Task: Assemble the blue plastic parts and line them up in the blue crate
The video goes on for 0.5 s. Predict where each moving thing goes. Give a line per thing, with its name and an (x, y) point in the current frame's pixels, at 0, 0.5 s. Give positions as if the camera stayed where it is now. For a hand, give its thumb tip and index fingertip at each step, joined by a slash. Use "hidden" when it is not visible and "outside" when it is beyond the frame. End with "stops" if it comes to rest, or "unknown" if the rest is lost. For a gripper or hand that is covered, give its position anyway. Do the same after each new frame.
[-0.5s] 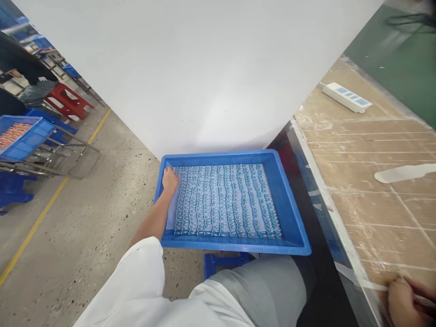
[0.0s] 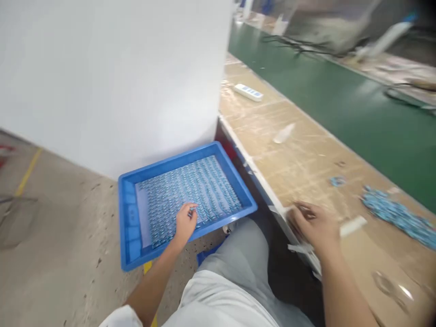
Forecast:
left hand: (193, 212)/(197, 208) (263, 239)/(274, 242)
right hand: (293, 210)/(294, 206) (330, 181)/(347, 179)

